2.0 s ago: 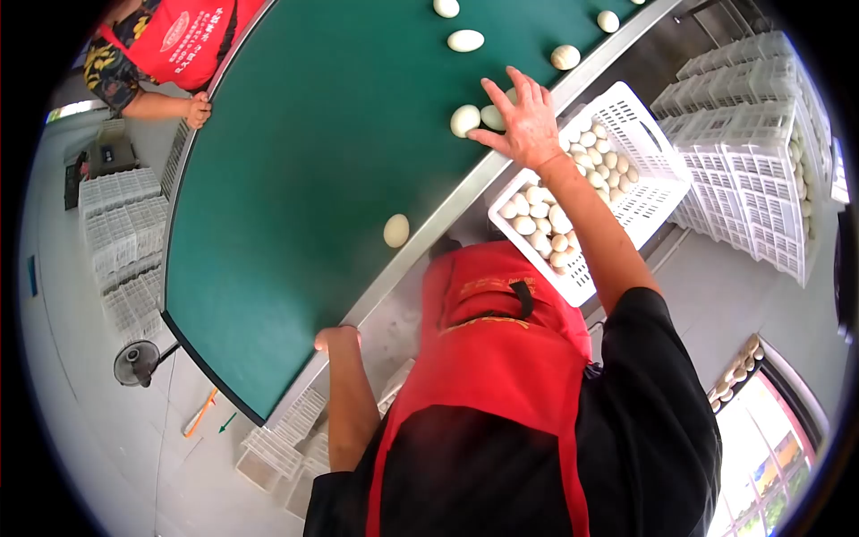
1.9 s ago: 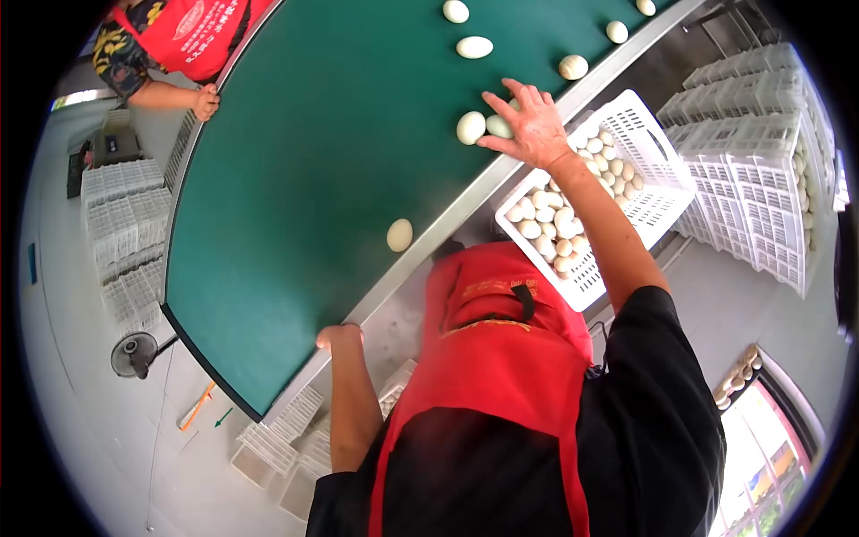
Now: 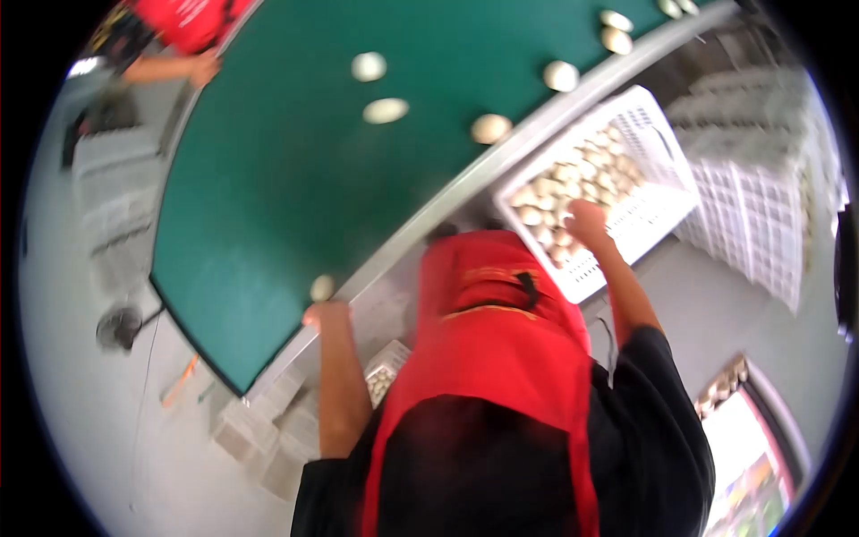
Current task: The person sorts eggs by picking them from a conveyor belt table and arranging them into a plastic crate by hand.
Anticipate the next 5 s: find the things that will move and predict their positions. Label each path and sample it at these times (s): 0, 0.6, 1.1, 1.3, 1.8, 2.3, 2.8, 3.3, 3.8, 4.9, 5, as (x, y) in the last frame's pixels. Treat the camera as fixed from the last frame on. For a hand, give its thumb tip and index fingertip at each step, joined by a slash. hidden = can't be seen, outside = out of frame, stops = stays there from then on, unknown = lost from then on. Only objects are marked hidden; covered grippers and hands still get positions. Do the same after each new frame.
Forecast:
cream duck egg: (322, 289) (341, 249) (363, 207) hidden hidden hidden hidden hidden hidden hidden hidden
pale green duck egg: (385, 110) (385, 110) (385, 110) (358, 166) (420, 228) (436, 263) (560, 235) hidden hidden hidden hidden
pale duck egg: (561, 77) (561, 77) (561, 77) (561, 77) (561, 77) (561, 77) (561, 77) (561, 77) (561, 77) (424, 252) (526, 199)
left hand: (335, 307)/(336, 314) (315, 297)/(329, 312) (322, 308)/(340, 326) (311, 316)/(333, 329) (318, 317)/(335, 324) (314, 311)/(324, 309) (315, 311)/(317, 304) (311, 314)/(321, 311) stops
right hand: (566, 223)/(567, 219) (309, 310)/(303, 308) (292, 242)/(288, 239) (314, 201)/(304, 183) (385, 249)/(363, 232) (457, 272)/(427, 249) (566, 247)/(569, 231) (567, 270)/(566, 265) (438, 201)/(414, 176) (426, 269)/(417, 250) (521, 219)/(510, 205)

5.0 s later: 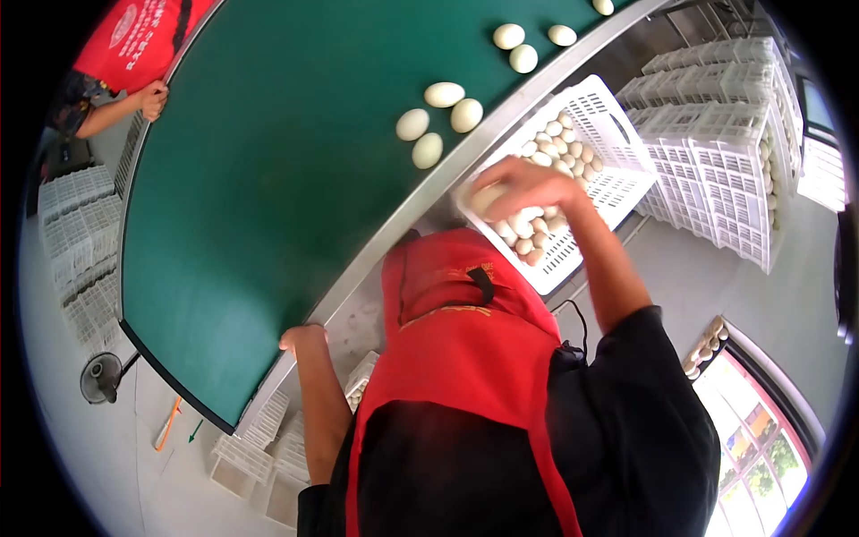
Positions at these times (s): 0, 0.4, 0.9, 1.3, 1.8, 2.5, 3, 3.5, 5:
pale duck egg: (412, 125) (412, 125) (412, 125) (412, 125) (412, 125) (275, 275) (291, 194) hidden hidden
pale duck egg: (444, 94) (444, 94) (444, 94) (444, 94) (444, 94) (384, 154) (337, 209) hidden hidden
pale duck egg: (509, 36) (509, 36) (509, 36) (509, 36) (509, 36) (509, 36) (509, 36) (509, 36) (267, 289)
pale green duck egg: (523, 58) (523, 58) (523, 58) (523, 58) (523, 58) (523, 58) (523, 58) (523, 58) (277, 307)
pale duck egg: (562, 35) (562, 35) (562, 35) (562, 35) (562, 35) (562, 35) (562, 35) (562, 35) (274, 298)
left hand: (288, 338)/(301, 335) (286, 342)/(296, 337) (291, 338)/(291, 329) (287, 342)/(295, 335) (294, 330)/(304, 342) (285, 341)/(310, 344) (287, 341)/(305, 340) (289, 340)/(296, 332) (298, 287)/(262, 285)
right hand: (487, 225)/(473, 212) (537, 224)/(546, 221) (512, 208)/(515, 192) (498, 174)/(507, 157) (420, 215)/(415, 181) (295, 273)/(292, 254) (316, 189)/(312, 178) (544, 148)/(535, 156) (328, 283)/(321, 272)

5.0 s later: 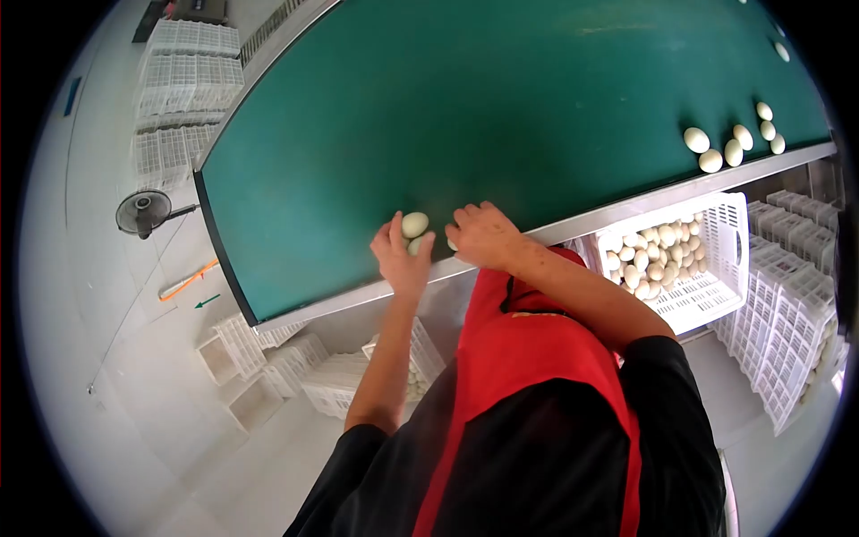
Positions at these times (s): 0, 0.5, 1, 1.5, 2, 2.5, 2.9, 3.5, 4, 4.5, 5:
pale duck egg: (415, 224) (441, 200) (497, 164) (649, 271) hidden hidden hidden hidden hidden hidden hidden
pale green duck egg: (417, 246) (438, 216) (511, 207) (625, 283) hidden hidden hidden hidden hidden hidden hidden
pale duck egg: (454, 243) (605, 218) (646, 303) hidden hidden hidden hidden hidden hidden hidden hidden
pale duck egg: (733, 153) (733, 153) (733, 153) (733, 153) (733, 153) (733, 153) (733, 153) (552, 200) (621, 251) (668, 292) hidden
left hand: (428, 235)/(394, 215) (420, 207)/(398, 191) (450, 162)/(434, 147) (653, 291)/(660, 268) (620, 282)/(638, 269) (579, 290)/(581, 278) (386, 279)/(407, 284) (392, 272)/(383, 282) (377, 273)/(381, 275) (369, 272)/(373, 267) (370, 273)/(375, 266)
right hand: (462, 248)/(462, 234) (585, 229)/(583, 211) (635, 302)/(637, 306) (629, 310)/(635, 302) (627, 303)/(635, 294) (627, 248)/(633, 241) (647, 234)/(657, 225) (549, 214)/(548, 187) (487, 276)/(480, 257) (652, 306)/(655, 287) (645, 311)/(649, 307)

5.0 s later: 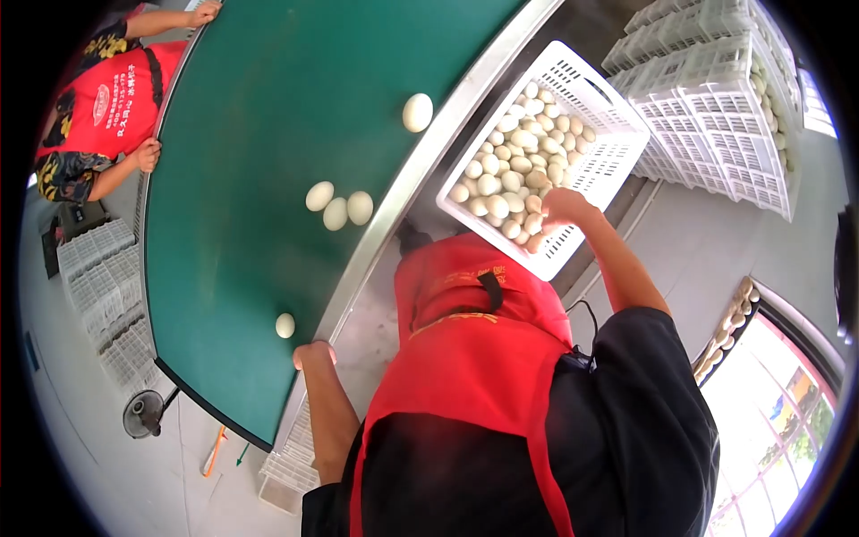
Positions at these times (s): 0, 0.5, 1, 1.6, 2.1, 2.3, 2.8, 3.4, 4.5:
pale green duck egg: (285, 325) (285, 325) hidden hidden hidden (258, 312) hidden hidden hidden
pale duck egg: (319, 196) (319, 196) (319, 196) (319, 196) (262, 279) (263, 279) (398, 205) (509, 146) hidden
pale green duck egg: (336, 213) (336, 213) (336, 213) (336, 213) (271, 296) (279, 294) (413, 231) (517, 165) hidden
pale duck egg: (360, 208) (360, 208) (360, 208) (312, 296) (350, 259) (358, 265) (542, 178) hidden hidden
pale duck egg: (417, 113) (417, 113) (370, 177) (370, 215) (371, 248) (382, 254) hidden hidden hidden
left hand: (302, 358)/(305, 350) (301, 353)/(314, 357) (277, 321)/(259, 330) (294, 326)/(261, 311) (285, 301)/(265, 269) (286, 291)/(269, 263) (412, 240)/(401, 187) (531, 166)/(519, 133) (794, 345)/(821, 332)
right hand: (547, 222)/(550, 216) (500, 147)/(502, 134) (358, 211)/(343, 190) (316, 290)/(312, 286) (350, 275)/(346, 253) (361, 279)/(356, 259) (546, 176)/(537, 174) (528, 143)/(523, 149) (500, 69)/(513, 41)

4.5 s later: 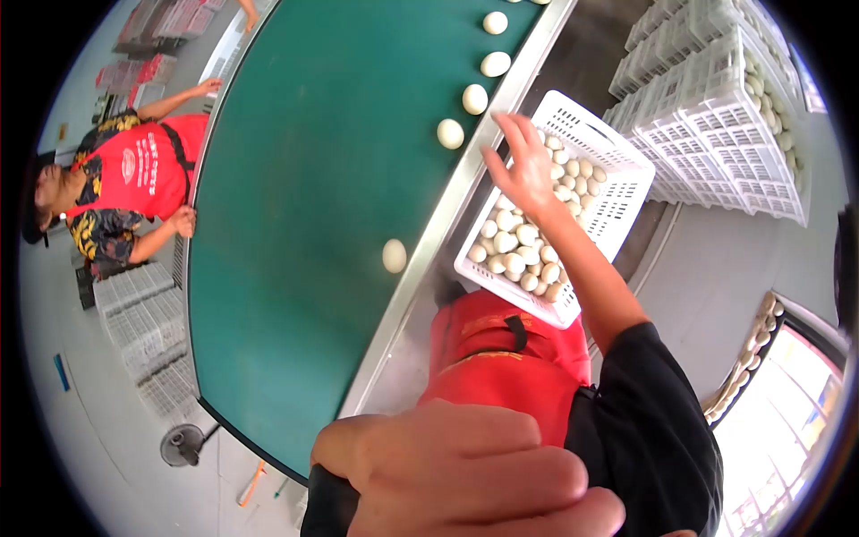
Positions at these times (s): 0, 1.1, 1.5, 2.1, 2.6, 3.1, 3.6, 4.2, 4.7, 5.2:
cream duck egg: (395, 255) (356, 330) (470, 267) hidden hidden hidden hidden hidden hidden hidden
pale duck egg: (495, 23) (495, 23) (495, 23) (495, 23) (412, 159) (360, 247) (391, 177) (446, 226) hidden hidden
pale duck egg: hidden (445, 86) (445, 86) (445, 86) (445, 86) (445, 86) (380, 183) hidden hidden hidden
left hand: (602, 504)/(634, 506) (348, 405)/(350, 397) (347, 403)/(348, 398) (345, 404)/(348, 399) (347, 403)/(348, 397) (350, 406)/(353, 399) (348, 402)/(349, 395) (344, 404)/(346, 399) stops
right hand: (491, 149)/(499, 119) (378, 323)/(367, 312) (483, 261)/(481, 243) (556, 223)/(566, 209) (407, 178)/(423, 140) (382, 257)/(357, 242) (395, 195)/(396, 161) (454, 247)/(429, 208) (587, 202)/(590, 183) (595, 175)/(590, 169)

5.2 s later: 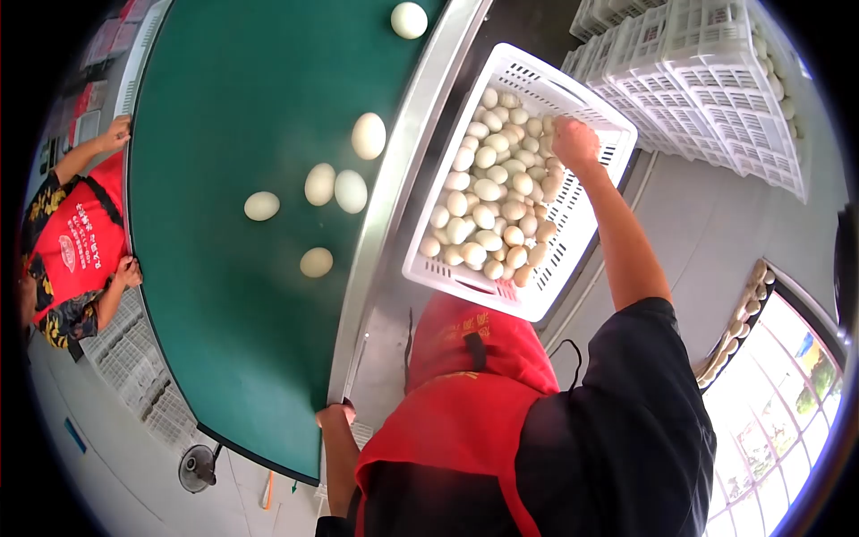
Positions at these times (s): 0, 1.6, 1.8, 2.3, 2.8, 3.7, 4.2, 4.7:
pale duck egg: (262, 205) (262, 205) (262, 205) (262, 205) (262, 205) (262, 205) (262, 205) (244, 370)
pale duck egg: (319, 184) (320, 267) (329, 265) (355, 259) hidden hidden hidden hidden
pale green duck egg: (350, 191) (348, 276) (361, 275) (405, 273) hidden hidden hidden hidden
cream duck egg: (368, 136) hidden hidden (437, 256) hidden hidden hidden hidden
pale green duck egg: (409, 20) (409, 20) (409, 20) (409, 20) (409, 20) (274, 367) (266, 391) (258, 439)
pale duck egg: hidden (275, 176) (275, 176) (275, 176) (275, 176) (248, 331) (249, 376) (244, 422)
left hand: (320, 417)/(329, 412) (333, 403)/(339, 398) (330, 413)/(331, 405) (323, 419)/(327, 406) (323, 417)/(329, 406) (329, 416)/(338, 402) (321, 422)/(322, 428) (267, 402)/(267, 417)
right hand: (561, 138)/(555, 131) (329, 318)/(298, 322) (305, 322)/(281, 321) (345, 316)/(311, 285) (525, 130)/(536, 126) (310, 322)/(276, 279) (309, 350)/(286, 339) (316, 391)/(293, 371)

